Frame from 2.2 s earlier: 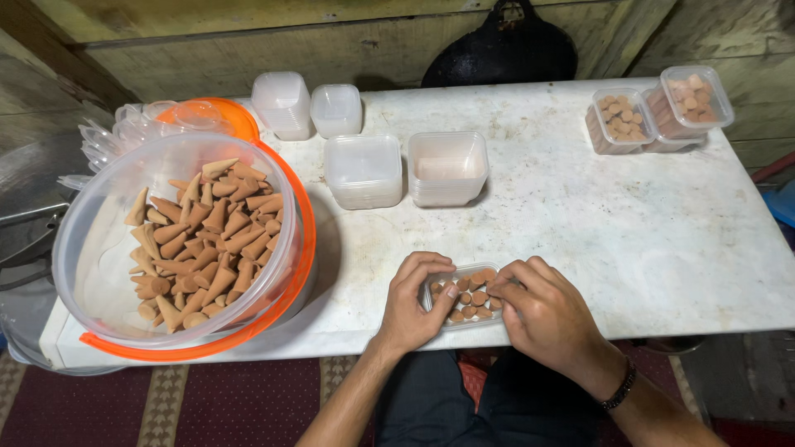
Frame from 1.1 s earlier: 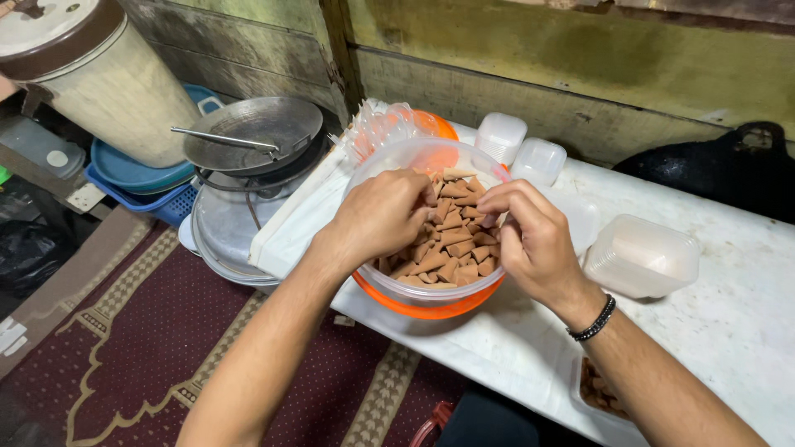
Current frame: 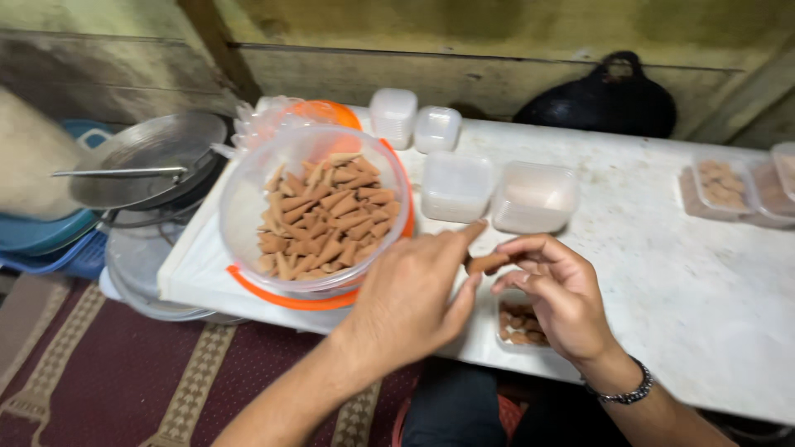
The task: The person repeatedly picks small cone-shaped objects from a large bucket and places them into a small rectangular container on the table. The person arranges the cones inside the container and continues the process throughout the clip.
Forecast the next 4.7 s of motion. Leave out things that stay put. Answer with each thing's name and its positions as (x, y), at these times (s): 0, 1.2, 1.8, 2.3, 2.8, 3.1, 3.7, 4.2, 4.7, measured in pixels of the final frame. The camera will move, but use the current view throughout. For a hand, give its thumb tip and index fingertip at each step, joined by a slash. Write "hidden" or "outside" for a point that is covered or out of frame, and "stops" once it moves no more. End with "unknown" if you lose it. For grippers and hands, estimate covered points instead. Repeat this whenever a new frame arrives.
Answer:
small clear rectangular container of cones: (527, 324) (544, 325) (540, 325) (540, 324) (539, 323) (539, 324) (544, 324) (543, 323) (537, 320)
brown incense cone: (487, 262) (565, 334) (556, 338) stops
left hand: (470, 281)/(481, 230) (534, 325)/(543, 319) (540, 351)/(533, 342) (541, 351)/(532, 342) (539, 352)/(532, 342) (543, 355)/(550, 328) (541, 348)/(545, 317) (532, 336)/(534, 313) (467, 304)/(467, 273)
right hand: (520, 275)/(505, 253) (576, 340)/(569, 335) (556, 349)/(553, 340) (554, 348)/(554, 340) (590, 357)/(559, 342) (590, 358)/(552, 337) (602, 352)/(566, 330) (605, 350)/(570, 330) (571, 275)/(553, 275)

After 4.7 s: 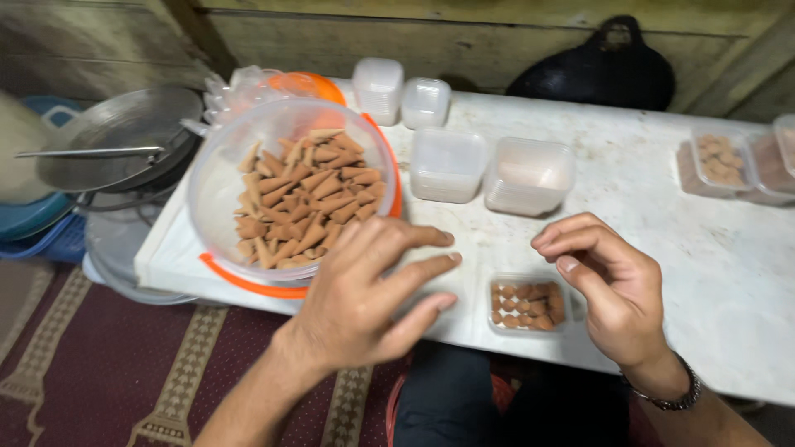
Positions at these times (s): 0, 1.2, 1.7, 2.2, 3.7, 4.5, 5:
small clear rectangular container of cones: (527, 305) hidden hidden hidden (545, 303) stops
brown incense cone: hidden hidden hidden (278, 184) (560, 282) hidden hidden
left hand: (452, 295)/(452, 261) (249, 189)/(260, 180) (252, 221)/(273, 212) (250, 189)/(247, 184) (521, 351)/(519, 258) (527, 349)/(521, 265) (527, 349)/(519, 265)
right hand: (564, 259)/(545, 259) (342, 161)/(307, 149) (344, 166)/(310, 156) (319, 198)/(307, 162) (573, 293)/(571, 274) (526, 301)/(533, 300) (526, 302)/(530, 298)

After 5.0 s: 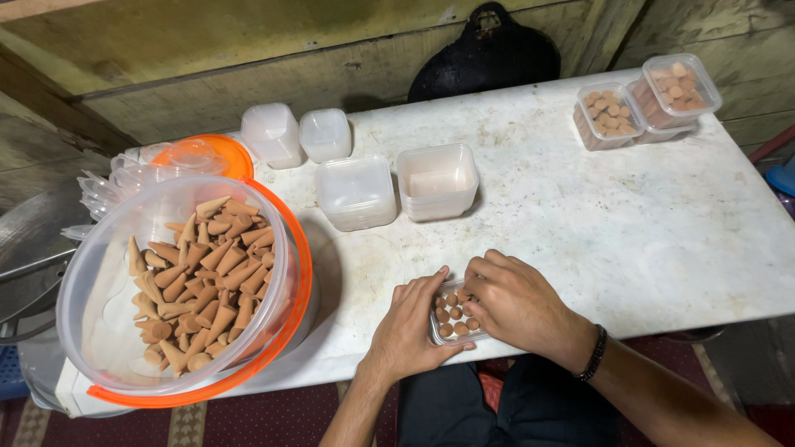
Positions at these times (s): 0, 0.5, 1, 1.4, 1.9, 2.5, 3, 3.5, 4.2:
left hand: (475, 351)/(446, 271) (476, 352)/(447, 271) (476, 355)/(448, 271) (479, 369)/(452, 277) (480, 367)/(463, 291) (478, 363)/(457, 287) (478, 362)/(454, 284) (449, 341)/(427, 282) (113, 298)/(127, 277)
right hand: (467, 303)/(469, 297) (468, 305)/(463, 294) (482, 292)/(471, 280) (496, 291)/(478, 284) (493, 302)/(469, 299) (483, 304)/(457, 296) (485, 303)/(461, 293) (502, 282)/(472, 274) (215, 235)/(179, 243)

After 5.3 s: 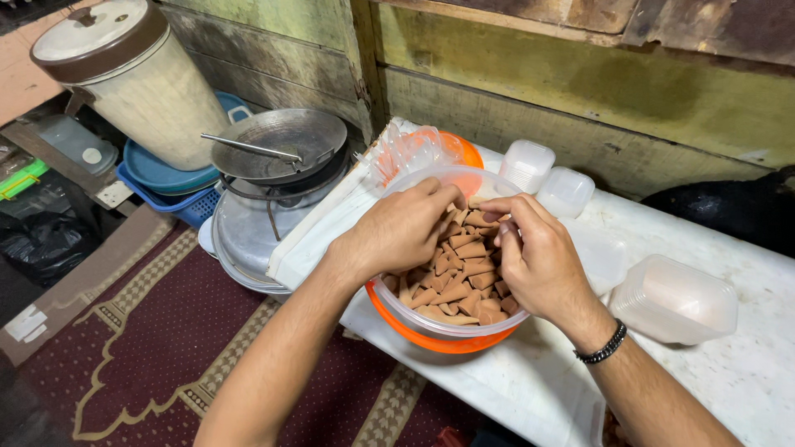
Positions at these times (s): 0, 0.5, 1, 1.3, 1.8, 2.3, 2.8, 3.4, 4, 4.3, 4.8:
small clear rectangular container of cones: (617, 430) (617, 430) (617, 430) (617, 430) (620, 437) (622, 438) (624, 439) (628, 442) stops
brown incense cone: hidden (592, 332) (680, 434) (659, 441) (640, 443) stops
left hand: (439, 222)/(448, 211) (591, 340)/(603, 338) outside/(693, 431) (623, 390)/(627, 369) (627, 401)/(633, 380) (628, 404)/(636, 385) stops
right hand: (512, 227)/(483, 211) (621, 337)/(616, 311) outside outside/(676, 445) outside outside outside outside outside outside outside

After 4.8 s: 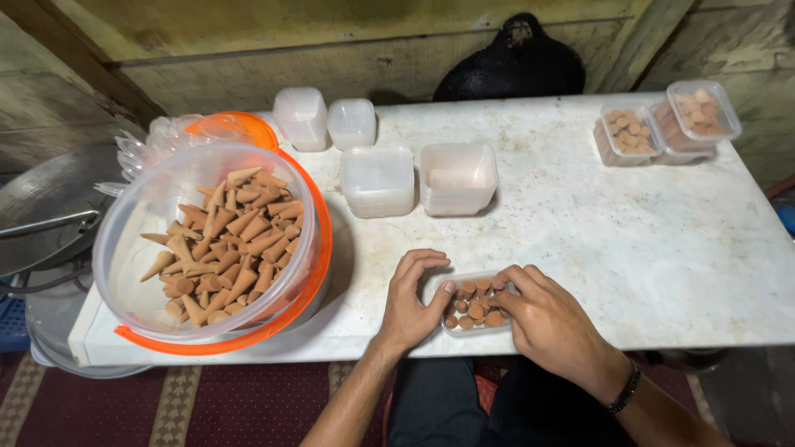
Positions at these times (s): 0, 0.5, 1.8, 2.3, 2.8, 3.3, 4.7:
small clear rectangular container of cones: (477, 305) (464, 296) (464, 296) (464, 296) (464, 296) (464, 296) (477, 307)
tan incense cone: hidden hidden hidden (247, 282) (247, 268) (209, 236) (483, 322)
left hand: (449, 282)/(449, 266) (368, 331)/(360, 291) (182, 229)/(195, 220) (170, 224)/(186, 221) (167, 233)/(193, 213) (154, 220)/(173, 207) (476, 341)/(478, 314)
right hand: (519, 307)/(488, 301) (439, 263)/(411, 271) (268, 198)/(222, 212) (263, 279)/(257, 262) (258, 259)/(273, 257) (231, 232)/(217, 219) (488, 333)/(482, 326)

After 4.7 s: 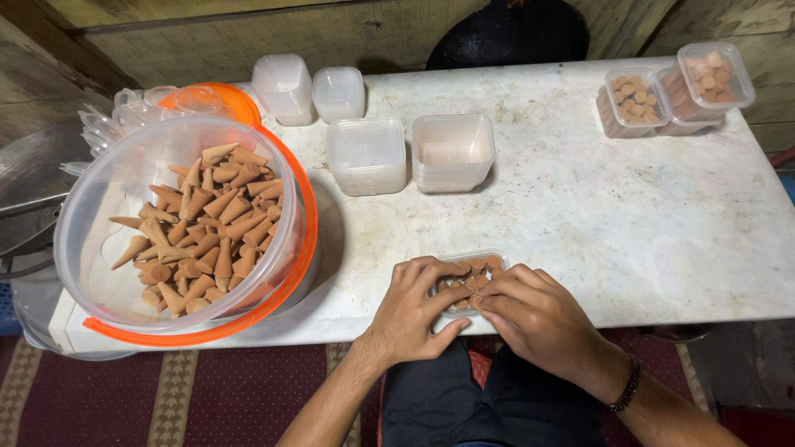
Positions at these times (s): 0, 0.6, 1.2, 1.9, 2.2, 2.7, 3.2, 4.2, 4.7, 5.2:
left hand: (470, 319)/(471, 292) (472, 317)/(472, 292) (471, 319)/(471, 292) (475, 327)/(473, 304) (475, 327)/(474, 303) (490, 333)/(491, 281) (490, 335)/(486, 281) (471, 327)/(470, 285) (249, 271)/(239, 247) (125, 223)/(131, 209)
right hand: (482, 311)/(476, 304) (475, 317)/(476, 305) (497, 313)/(476, 298) (530, 310)/(495, 300) (530, 311)/(494, 300) (533, 314)/(489, 303) (501, 298)/(493, 286) (529, 274)/(496, 265) (370, 234)/(351, 242) (221, 202)/(205, 206)

